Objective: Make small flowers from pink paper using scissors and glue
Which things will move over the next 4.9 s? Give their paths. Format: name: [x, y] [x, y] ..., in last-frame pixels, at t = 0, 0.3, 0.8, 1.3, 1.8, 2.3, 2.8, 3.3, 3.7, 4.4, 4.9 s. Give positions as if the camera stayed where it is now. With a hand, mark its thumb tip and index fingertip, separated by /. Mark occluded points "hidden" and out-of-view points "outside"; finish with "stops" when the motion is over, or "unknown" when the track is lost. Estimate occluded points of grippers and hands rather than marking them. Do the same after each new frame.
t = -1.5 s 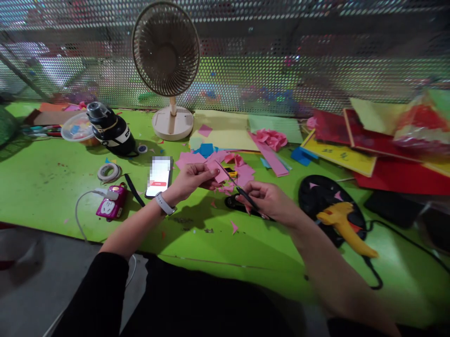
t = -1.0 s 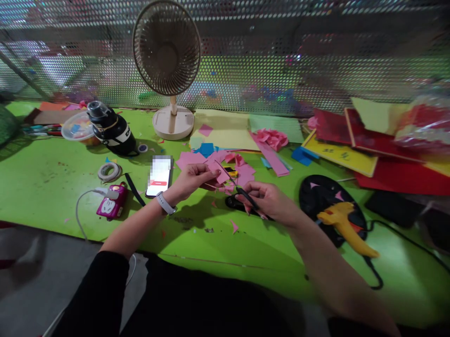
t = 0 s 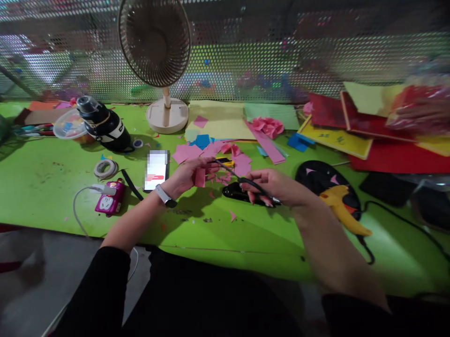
black scissors: [240, 179] [265, 163] stops
thin pink paper strip: [210, 168] [209, 164] [207, 158] [220, 167] [222, 168] [233, 169] [232, 171] [229, 168] [232, 169] [211, 161] [163, 134]
left hand: [207, 161]/[213, 159] [210, 166]/[215, 161] [209, 155]/[211, 146] [220, 167]/[227, 146] [221, 170]/[229, 152] [225, 179]/[224, 163] [221, 178]/[224, 170] [224, 173]/[223, 174] [224, 179]/[220, 166] [210, 160]/[210, 163] [163, 145]/[165, 145]
right hand: [238, 187]/[246, 189] [257, 167]/[270, 170] [263, 172]/[272, 174] [223, 177]/[214, 174] [216, 183]/[210, 179] [227, 168]/[231, 171] [230, 167]/[233, 170] [227, 167]/[232, 171] [233, 166]/[237, 171] [291, 141]/[288, 143] [271, 154]/[271, 152]

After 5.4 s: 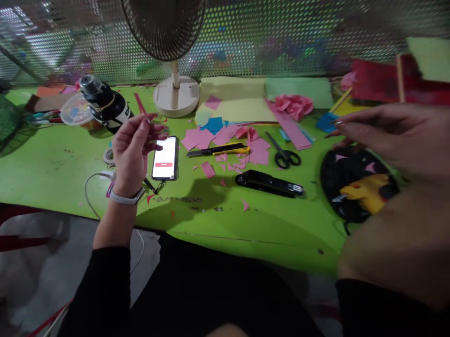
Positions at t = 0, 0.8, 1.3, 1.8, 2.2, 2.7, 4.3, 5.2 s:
thin pink paper strip: [142, 108] [196, 132] [176, 115] [177, 114] [173, 117] [168, 113] [179, 120] [160, 111]
black stapler: [270, 184] [270, 184] [275, 174] [304, 171] [265, 185] stops
small pink paper flower: [246, 134] [246, 134] [246, 134] [246, 134] [246, 134] hidden [273, 96] [245, 132]
left hand: [146, 122]/[152, 120] [197, 140]/[198, 139] [177, 126]/[179, 127] [178, 127]/[180, 129] [174, 127]/[177, 127] [169, 126]/[173, 126] [180, 132]/[183, 132] [164, 124]/[167, 123]
right hand: [339, 126]/[335, 125] [306, 155]/[305, 151] [273, 181]/[275, 178] [293, 176]/[297, 173] [245, 164]/[243, 160] [223, 157]/[222, 153] [282, 107]/[280, 105] [288, 130]/[287, 127]

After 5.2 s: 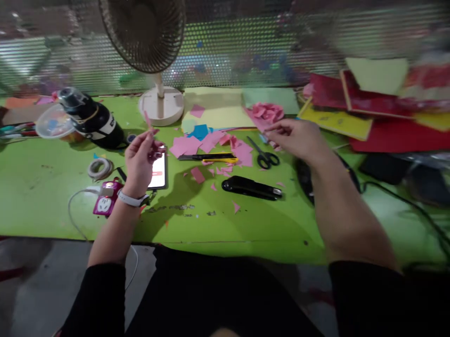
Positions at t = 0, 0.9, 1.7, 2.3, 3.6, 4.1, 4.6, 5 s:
thin pink paper strip: [148, 123] [182, 137] [159, 125] [95, 104] [147, 129] [151, 129] [159, 131] [162, 133]
black stapler: [252, 188] [252, 188] [268, 177] [248, 188] stops
bunch of pink paper flowers: [267, 113] [267, 113] [267, 113] [267, 113] [267, 113] [267, 113] [262, 109] [282, 110]
left hand: [153, 135]/[156, 133] [184, 149]/[183, 146] [161, 137]/[163, 137] [107, 125]/[111, 120] [151, 142]/[153, 140] [155, 144]/[156, 141] [162, 146]/[162, 143] [165, 147]/[165, 145]
right hand: [267, 135]/[265, 133] [284, 188]/[280, 171] [275, 185]/[269, 173] [234, 164]/[232, 154] [243, 133]/[235, 130] [294, 119]/[291, 117] [258, 113]/[256, 105] [259, 123]/[262, 121]

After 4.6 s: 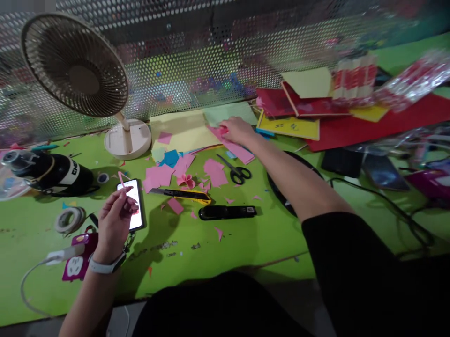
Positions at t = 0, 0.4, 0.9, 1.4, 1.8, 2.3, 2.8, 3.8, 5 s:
thin pink paper strip: [122, 181] [126, 182] [130, 182] [130, 183] [132, 184] [136, 186] [142, 195] [189, 209] [194, 214]
bunch of pink paper flowers: [225, 129] [243, 128] [245, 134] stops
left hand: [126, 195]/[128, 190] [130, 196]/[132, 191] [133, 197]/[135, 193] [134, 197]/[136, 192] [135, 197]/[138, 193] [138, 199]/[142, 194] [142, 201]/[146, 195] [189, 215]/[191, 210] [192, 220]/[193, 215]
right hand: [222, 135]/[219, 127] [224, 145]/[227, 141] [236, 161]/[231, 146] [242, 158]/[236, 146] [241, 159]/[242, 158] [242, 156]/[237, 151] [241, 157]/[241, 159] [192, 217]/[199, 203] [193, 219]/[198, 216]

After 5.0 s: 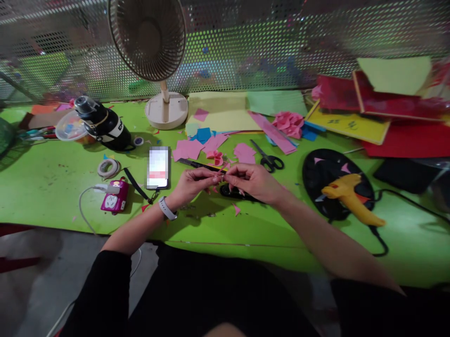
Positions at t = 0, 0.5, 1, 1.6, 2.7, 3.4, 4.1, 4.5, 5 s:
right hand: [221, 180]/[224, 182] [221, 183]/[224, 182] [222, 183]/[224, 183] [220, 185]/[219, 183] [221, 183]/[216, 185] [219, 182]/[216, 183] stops

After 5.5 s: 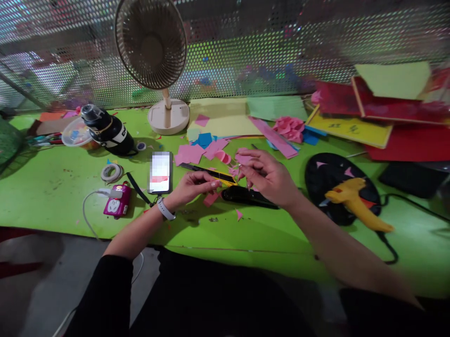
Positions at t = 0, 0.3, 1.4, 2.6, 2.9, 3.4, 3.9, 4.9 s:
thin pink paper strip: [221, 183] [224, 193] [229, 178] [220, 177] [222, 178] [223, 180] [223, 179] [226, 178]
left hand: [218, 183]/[215, 186] [218, 185]/[217, 193] [226, 188]/[226, 187] [220, 183]/[220, 178] [220, 184]/[220, 181] [221, 186]/[222, 182] stops
right hand: [240, 169]/[234, 160] [230, 185]/[223, 185] [230, 173]/[231, 180] [226, 182]/[222, 183] [225, 184]/[222, 187] [225, 184]/[222, 188] [224, 185]/[223, 189] [224, 186]/[224, 192]

